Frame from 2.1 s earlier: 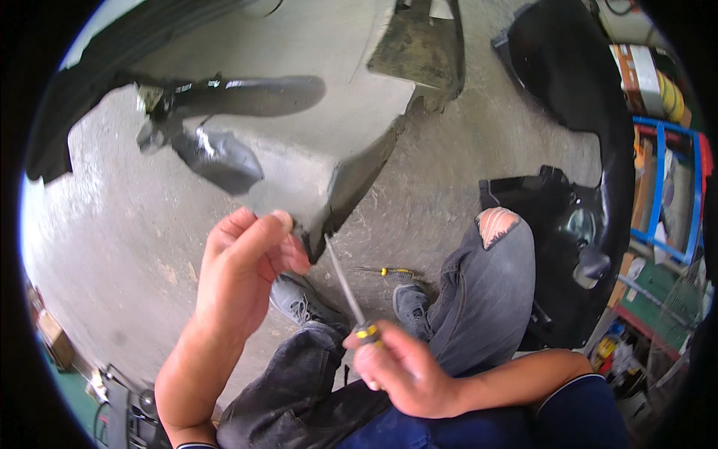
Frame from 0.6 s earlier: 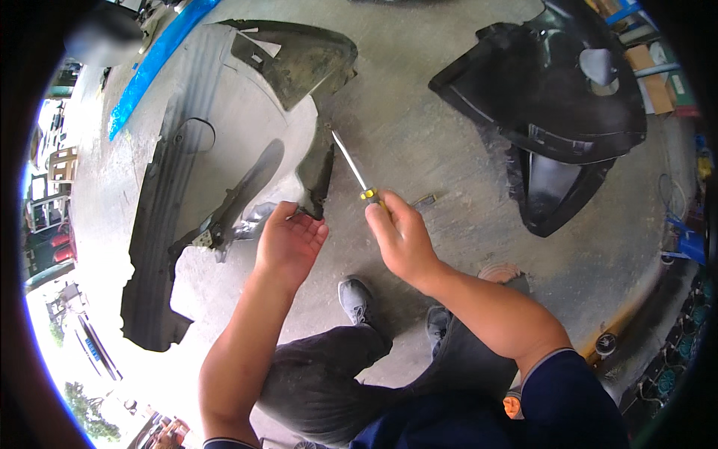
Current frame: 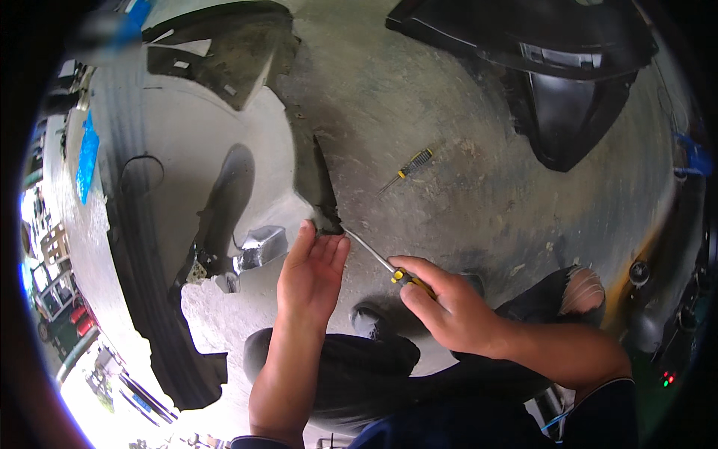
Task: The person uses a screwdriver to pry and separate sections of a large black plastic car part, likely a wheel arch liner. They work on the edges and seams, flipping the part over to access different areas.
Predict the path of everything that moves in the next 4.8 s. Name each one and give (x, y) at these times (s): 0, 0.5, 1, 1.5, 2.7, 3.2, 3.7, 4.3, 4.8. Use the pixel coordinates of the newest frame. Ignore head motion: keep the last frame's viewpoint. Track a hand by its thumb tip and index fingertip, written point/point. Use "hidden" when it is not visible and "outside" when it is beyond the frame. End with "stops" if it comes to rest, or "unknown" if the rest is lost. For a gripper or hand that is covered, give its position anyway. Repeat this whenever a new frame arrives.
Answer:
large dusty wheel arch liner: (202, 157) (216, 158) (211, 154) (206, 144) (196, 153) (190, 151) (188, 151) (187, 149) (197, 153)
large yellow-and-black flathead screwdriver: (398, 275) (384, 266) (379, 252) (358, 245) (354, 223) (348, 221) (354, 220) (347, 224) (341, 227)
left hand: (302, 224)/(316, 223) (299, 227)/(310, 226) (307, 220)/(317, 221) (311, 205)/(323, 210) (325, 203)/(335, 206) (337, 208)/(341, 212) (312, 197)/(331, 202) (308, 199)/(326, 205) (292, 199)/(308, 205)
right hand: (405, 291)/(394, 261) (393, 280)/(382, 255) (384, 264)/(378, 247) (358, 256)/(359, 237) (360, 230)/(357, 247) (351, 226)/(351, 241) (357, 224)/(362, 239) (351, 224)/(352, 243) (344, 232)/(346, 251)

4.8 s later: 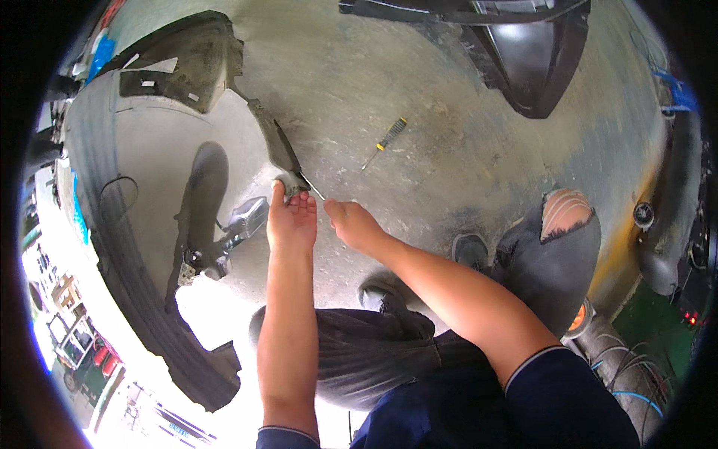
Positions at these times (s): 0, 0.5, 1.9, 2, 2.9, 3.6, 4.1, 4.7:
large dusty wheel arch liner: (177, 157) (183, 158) (173, 164) (173, 165) (131, 195) (136, 212) stops
large yellow-and-black flathead screwdriver: (323, 200) (309, 224) (282, 173) (281, 171) (239, 163) (203, 187) (293, 301) (241, 295)
small metal clip: hidden hidden hidden hidden hidden (172, 143) (171, 155) (183, 159)
left hand: (272, 182)/(289, 186) (248, 199)/(259, 212) (217, 210)/(233, 197) (217, 210)/(232, 197) (188, 255)/(157, 255) (177, 192)/(166, 204) (182, 193)/(170, 216) (191, 195)/(181, 224)
right hand: (326, 203)/(334, 223) (308, 227)/(316, 254) (263, 185)/(269, 196) (262, 185)/(269, 197) (224, 158)/(228, 188) (204, 197)/(238, 203) (292, 316)/(315, 317) (238, 294)/(270, 318)

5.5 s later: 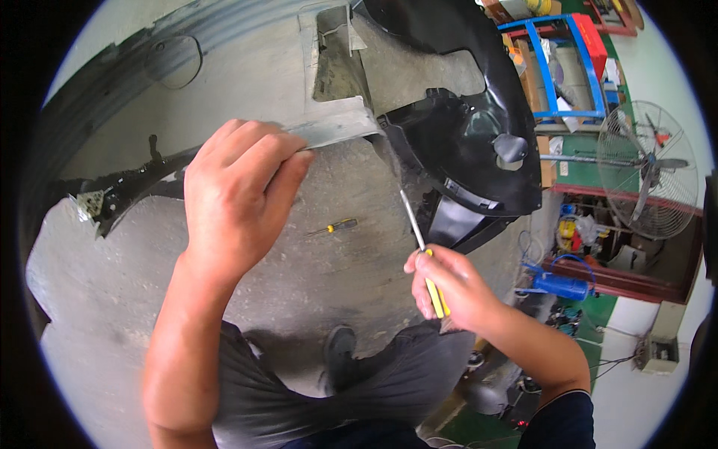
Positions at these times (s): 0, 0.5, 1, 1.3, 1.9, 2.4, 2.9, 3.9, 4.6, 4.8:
large dusty wheel arch liner: (247, 84) (263, 91) (271, 87) (269, 82) (269, 87) (265, 89) (261, 92) (233, 101) (296, 90) (304, 84)
large yellow-and-black flathead screwdriver: (425, 251) (390, 216) (282, 220) (333, 208) (393, 207) (404, 216) (407, 209) (323, 200) (334, 190) (358, 170)
small metal clip: (364, 195) (336, 207) (351, 205) (359, 205) (373, 203) (380, 205) (380, 202) hidden (333, 196) (333, 196)
small metal clip: hidden hidden (332, 143) (328, 139) (312, 143) (308, 152) (307, 160) (276, 169) (318, 138) (313, 139)
left hand: (300, 160)/(296, 154) (211, 164)/(217, 154) (168, 206)/(191, 175) (173, 205)/(194, 175) (184, 213)/(193, 193) (185, 241)/(198, 212) (188, 260)/(202, 230) (247, 318)/(231, 275) (306, 161)/(306, 135) (291, 157)/(300, 134)
right hand: (420, 256)/(409, 271) (381, 226)/(385, 222) (283, 225)/(285, 215) (315, 218)/(316, 212) (370, 212)/(382, 194) (378, 213)/(388, 198) (381, 218)/(383, 196) (323, 202)/(326, 197) (332, 190)/(323, 195) (351, 165)/(350, 160)

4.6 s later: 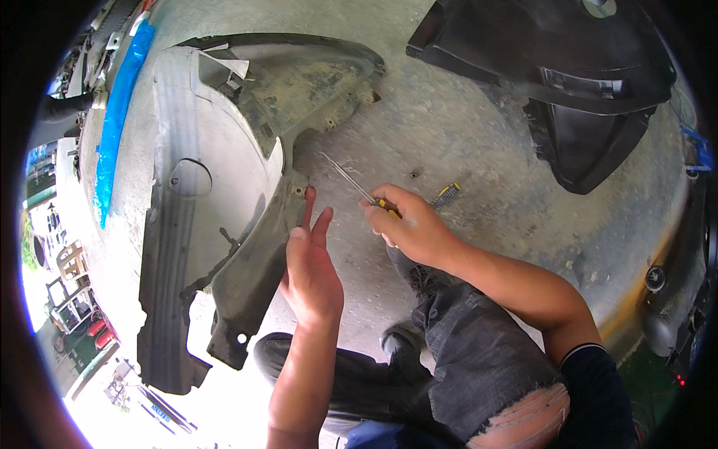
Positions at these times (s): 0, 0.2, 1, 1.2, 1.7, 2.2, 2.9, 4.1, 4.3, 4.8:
large dusty wheel arch liner: (233, 185) (223, 190) (220, 234) (221, 229) (223, 233) (224, 236) (215, 246) (217, 278) stops
large yellow-and-black flathead screwdriver: (377, 202) (377, 176) (362, 260) (366, 282) (352, 279) (352, 287) (333, 294) (323, 282) (314, 281) (309, 283)
small metal clip: (298, 191) (277, 217) (291, 302) (293, 299) (296, 301) (297, 301) (294, 319) (287, 319) stops
left hand: (293, 232)/(289, 193) (258, 264)/(265, 221) (279, 331)/(272, 302) (287, 329)/(276, 299) (288, 330)/(279, 299) (283, 326)/(279, 300) (272, 340)/(272, 316) (264, 336)/(272, 327) stops
right hand: (367, 210)/(370, 210) (356, 185)/(365, 166) (377, 270)/(356, 249) (381, 285)/(358, 270) (367, 282)/(346, 273) (369, 291)/(348, 280) (340, 301)/(336, 288) (325, 288)/(322, 277) (317, 286)/(310, 276) (314, 287)/(309, 280)

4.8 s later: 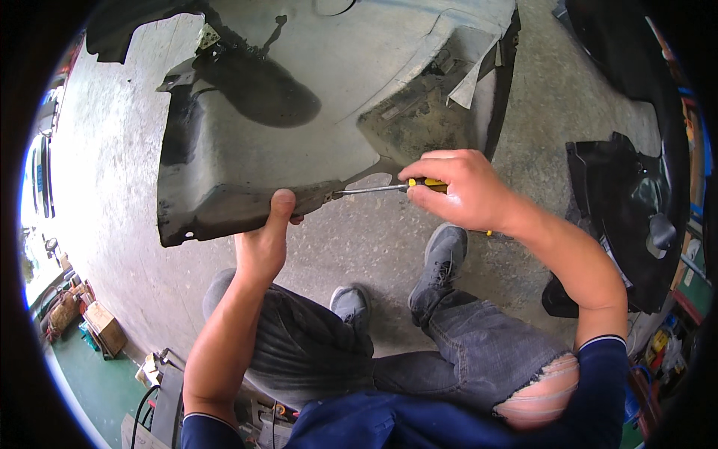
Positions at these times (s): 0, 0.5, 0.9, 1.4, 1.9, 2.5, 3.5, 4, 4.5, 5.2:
large dusty wheel arch liner: (323, 73) (319, 77) (319, 78) (313, 77) (305, 74) (285, 71) (273, 72) (276, 69) (280, 74) (284, 74)
large yellow-and-black flathead screwdriver: (409, 184) (403, 180) (395, 173) (367, 163) (339, 159) (321, 162) (370, 185) (369, 189) (383, 210) (388, 194)
left hand: (287, 191)/(290, 188) (280, 195)/(284, 195) (279, 198)/(281, 192) (280, 201)/(275, 190) (285, 203)/(280, 187) (291, 199)/(287, 185) (294, 202)/(291, 190) (296, 194)/(293, 186) (295, 183)/(291, 172) (299, 181)/(291, 168)
right hand: (415, 193)/(410, 180) (411, 192)/(401, 174) (405, 181)/(410, 170) (376, 169)/(397, 147) (353, 160)/(364, 136) (336, 154)/(343, 141) (352, 201)/(374, 190) (368, 205)/(381, 201) (382, 226)/(383, 202) (372, 218)/(374, 210)

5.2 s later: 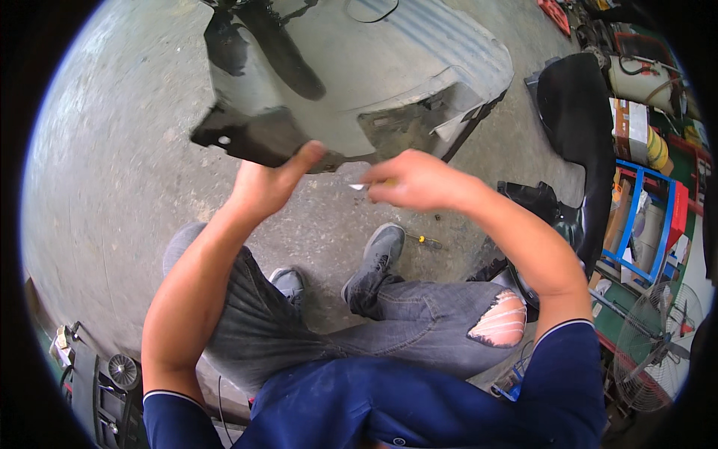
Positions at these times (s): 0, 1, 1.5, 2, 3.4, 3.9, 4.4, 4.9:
large dusty wheel arch liner: (346, 62) (365, 66) (365, 66) (364, 66) (336, 70) (327, 66) (407, 88) (407, 88)
large yellow-and-black flathead screwdriver: (379, 183) (384, 188) (377, 180) (376, 180) (392, 228) (369, 226) (410, 237) (444, 255)
small metal clip: hidden (362, 158) hidden hidden hidden hidden (383, 232) (421, 247)
left hand: (322, 151)/(309, 139) (348, 142)/(342, 147) (351, 143)/(347, 139) (351, 141)/(344, 146) (259, 168)/(256, 149) (288, 164)/(289, 155) (376, 239)/(379, 228) (412, 255)/(422, 240)
right hand: (365, 199)/(361, 194) (375, 163)/(354, 183) (365, 153)/(349, 166) (362, 156)/(346, 170) (388, 234)/(389, 221) (372, 234)/(369, 219) (392, 238)/(396, 228) (424, 256)/(432, 240)

